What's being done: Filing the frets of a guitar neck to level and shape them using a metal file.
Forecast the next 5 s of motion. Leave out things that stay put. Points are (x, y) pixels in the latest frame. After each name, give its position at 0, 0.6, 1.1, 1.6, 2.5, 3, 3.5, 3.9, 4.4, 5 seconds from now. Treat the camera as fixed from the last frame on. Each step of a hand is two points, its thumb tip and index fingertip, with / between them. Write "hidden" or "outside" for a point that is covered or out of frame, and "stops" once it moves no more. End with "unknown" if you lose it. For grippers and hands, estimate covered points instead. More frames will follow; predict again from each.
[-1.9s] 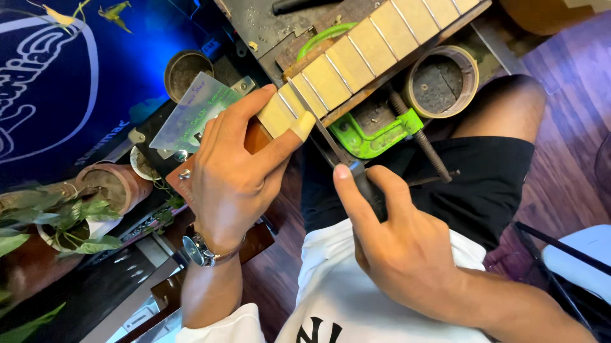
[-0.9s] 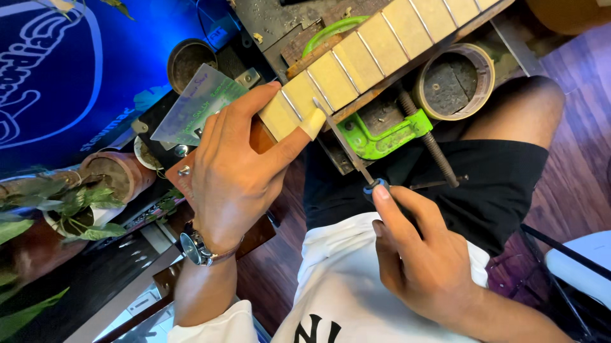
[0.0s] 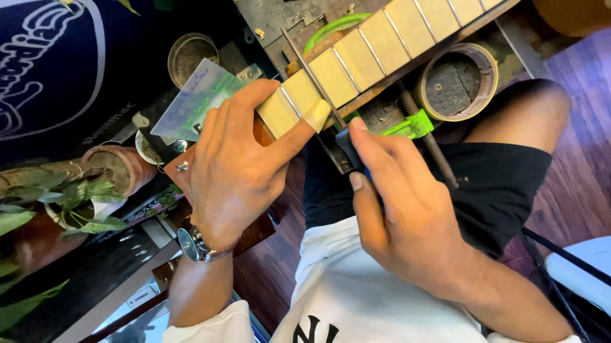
metal file with black and blue handle: (339, 121) (392, 164) (397, 178) (372, 177) (370, 172) (380, 165) (355, 152) (349, 140) (392, 166) (382, 181)
left hand: (284, 131)/(310, 118) (301, 149)/(318, 129) (332, 143)/(344, 20) (302, 138)/(299, 126) (275, 138)/(314, 114) (270, 140)/(311, 122) (270, 142)/(318, 115) (274, 138)/(318, 116) (317, 151)/(318, 116) (338, 147)/(330, 99)
right hand: (367, 185)/(365, 133) (415, 214)/(420, 165) (417, 228)/(423, 182) (391, 222)/(388, 181) (386, 212)/(381, 170) (404, 208)/(404, 163) (379, 194)/(368, 157) (375, 185)/(365, 144) (411, 210)/(414, 167) (407, 226)/(401, 182)

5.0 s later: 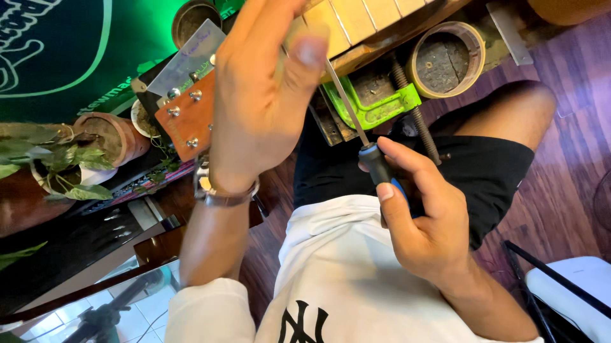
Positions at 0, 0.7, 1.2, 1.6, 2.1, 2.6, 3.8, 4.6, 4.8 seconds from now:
metal file with black and blue handle: (364, 140) (358, 135) (343, 110) (342, 112) (354, 137) (352, 143) (349, 128) (335, 106) (359, 148)
left hand: (313, 49)/(315, 28) (289, 73)/(307, 68) (287, 73)/(314, 66) (280, 69)/(310, 68) (284, 72)/(308, 73) (281, 76)/(301, 72) (283, 72)/(305, 69) (279, 74)/(302, 69) (279, 75)/(308, 67)
right hand: (384, 185)/(382, 142) (380, 180)/(378, 135) (368, 165)/(361, 120) (369, 168)/(365, 123) (374, 183)/(370, 140) (374, 197)/(363, 155) (366, 178)/(369, 138) (355, 171)/(340, 123) (373, 196)/(358, 154)

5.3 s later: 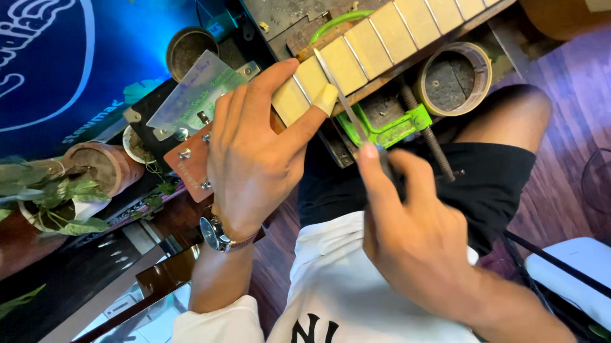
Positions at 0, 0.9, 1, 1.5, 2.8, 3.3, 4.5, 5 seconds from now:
metal file with black and blue handle: (362, 135) (343, 111) (356, 130) (360, 154) (354, 125) (379, 162) (357, 124) (356, 115)
left hand: (304, 110)/(323, 98) (310, 113)/(322, 110) (299, 117)/(325, 109) (304, 116)/(327, 108) (303, 114)/(326, 107) (304, 110)/(327, 113) (305, 109)/(330, 108) (314, 107)/(311, 102)
right hand: (382, 194)/(367, 146) (368, 176)/(348, 122) (384, 194)/(363, 147) (381, 210)/(368, 166) (376, 185)/(370, 136) (412, 206)/(397, 162) (387, 174)/(376, 126) (390, 166)/(376, 116)

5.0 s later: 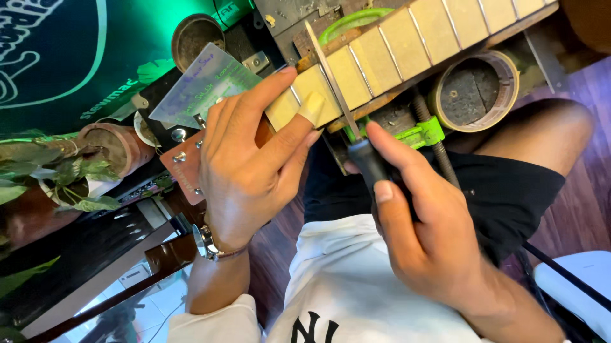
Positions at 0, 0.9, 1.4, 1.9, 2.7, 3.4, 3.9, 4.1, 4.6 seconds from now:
metal file with black and blue handle: (355, 133) (342, 116) (345, 119) (353, 135) (361, 148) (358, 120) (364, 164) (363, 163) (367, 171)
left hand: (310, 124)/(307, 119) (298, 121)/(317, 114) (305, 120)/(325, 116) (302, 120)/(324, 113) (300, 118)/(327, 112) (313, 122)/(305, 110) (319, 125)/(301, 129) (316, 125)/(311, 121) (310, 121)/(313, 118)
right hand: (386, 193)/(377, 136) (373, 192)/(361, 126) (370, 207)/(360, 137) (383, 198)/(373, 140) (389, 200)/(378, 145) (393, 175)/(382, 115) (391, 231)/(378, 171) (382, 232)/(375, 177) (377, 230)/(372, 172)

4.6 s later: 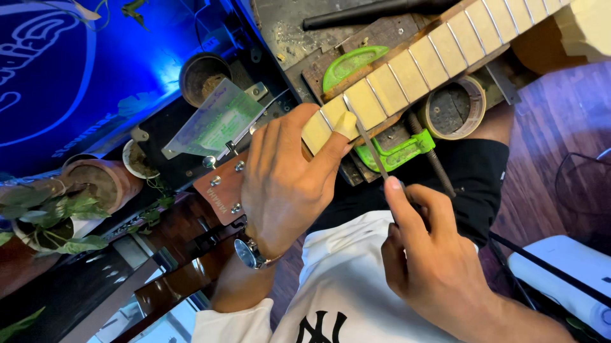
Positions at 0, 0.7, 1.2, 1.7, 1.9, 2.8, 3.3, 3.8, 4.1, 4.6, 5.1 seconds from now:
metal file with black and blue handle: (384, 174) (407, 144) (385, 160) (370, 132) (426, 135) (465, 186) (461, 209) (454, 203) (458, 171) (434, 161) (429, 137)
left hand: (339, 136)/(342, 133) (345, 136)/(336, 129) (344, 134)/(343, 129) (347, 136)/(345, 126) (347, 134)/(336, 124) (356, 133)/(318, 83) (364, 140)/(332, 85) (362, 141)/(332, 87) (385, 118)/(351, 83) (385, 129)/(380, 112) (375, 133)/(385, 103)
right hand: (397, 225)/(391, 174) (423, 200)/(427, 144) (421, 202)/(403, 156) (418, 176)/(394, 132) (466, 176)/(446, 132) (505, 223)/(485, 180) (498, 245)/(478, 203) (489, 241)/(470, 198) (479, 219)/(478, 171) (446, 207)/(447, 165) (444, 175)/(443, 133)

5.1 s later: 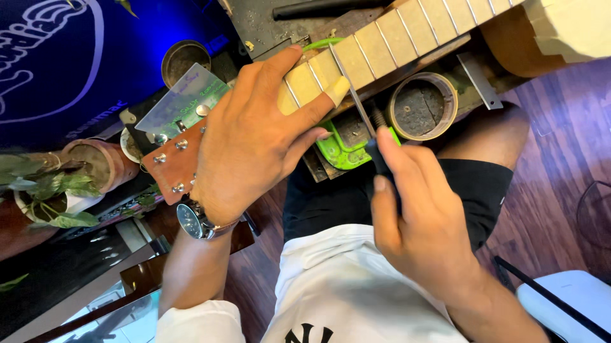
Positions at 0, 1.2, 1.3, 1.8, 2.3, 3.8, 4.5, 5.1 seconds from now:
metal file with black and blue handle: (371, 135) (369, 142) (349, 100) (361, 119) (382, 164) (361, 122) (350, 91) (343, 88)
left hand: (323, 129)/(328, 96) (323, 123)/(328, 96) (323, 125)/(325, 93) (320, 124)/(324, 95) (319, 125)/(325, 96) (321, 119)/(326, 94) stops
right hand: (386, 177)/(383, 131) (387, 197)/(367, 147) (373, 166)/(350, 113) (376, 188)/(370, 129) (388, 211)/(386, 159) (380, 179)/(379, 129) (368, 149)/(366, 98) (361, 157)/(349, 103)

